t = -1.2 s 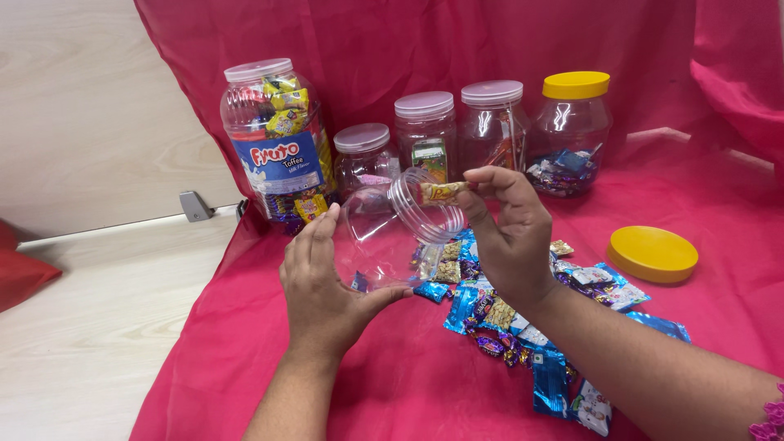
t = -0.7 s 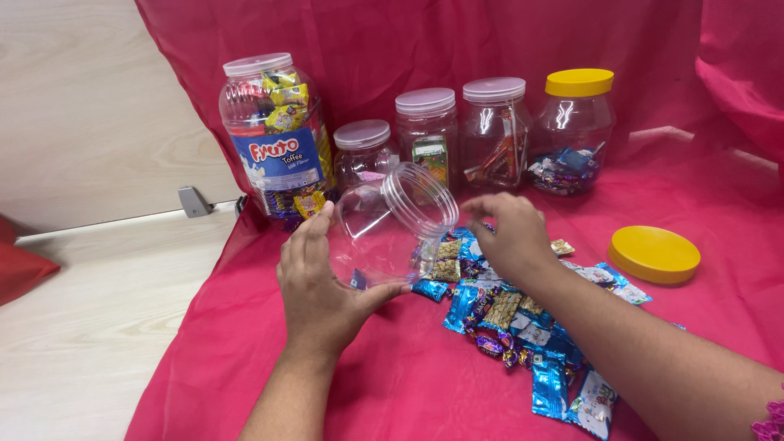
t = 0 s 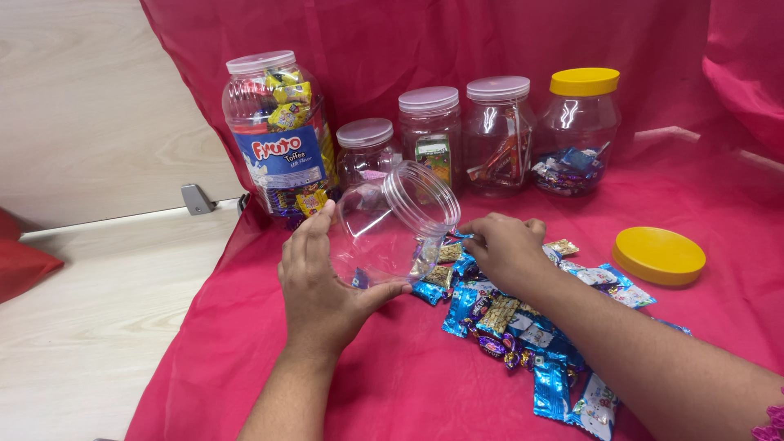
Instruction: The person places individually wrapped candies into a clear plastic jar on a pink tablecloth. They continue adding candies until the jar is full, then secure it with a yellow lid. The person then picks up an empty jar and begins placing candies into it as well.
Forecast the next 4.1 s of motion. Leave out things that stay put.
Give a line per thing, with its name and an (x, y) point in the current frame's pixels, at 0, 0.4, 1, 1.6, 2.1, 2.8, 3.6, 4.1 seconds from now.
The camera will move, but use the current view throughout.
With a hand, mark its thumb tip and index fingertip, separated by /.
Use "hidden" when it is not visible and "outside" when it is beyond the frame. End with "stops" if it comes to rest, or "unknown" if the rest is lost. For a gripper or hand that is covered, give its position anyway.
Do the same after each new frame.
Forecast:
gold wrapped candy: (420, 263) (410, 267) (405, 268) (404, 268) (402, 269) (395, 270) stops
purple wrapped toffee: hidden hidden (471, 198) (443, 213) hidden hidden hidden hidden
right hand: (465, 244)/(460, 233) (450, 279)/(453, 264) (476, 195)/(474, 187) (457, 212)/(451, 200) (461, 261)/(470, 239) (463, 231)/(460, 223) (499, 181)/(495, 173) (457, 201)/(450, 185)

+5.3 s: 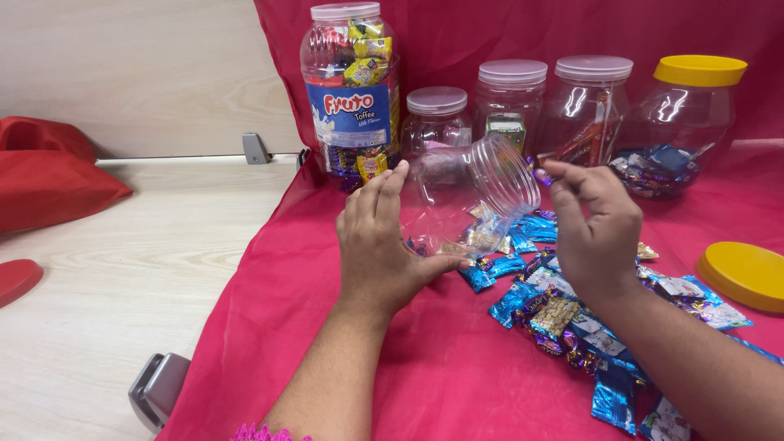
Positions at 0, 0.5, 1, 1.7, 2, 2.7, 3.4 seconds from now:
purple wrapped toffee: (541, 175) (528, 201) hidden hidden hidden hidden hidden
blue candy packet: hidden hidden hidden (513, 251) (520, 250) (544, 186) (454, 237)
right hand: (560, 184)/(553, 168) (537, 191)/(534, 173) (516, 239)/(530, 210) (519, 260)/(520, 232) (524, 262)/(521, 237) (551, 198)/(568, 186) (548, 188)/(543, 172)

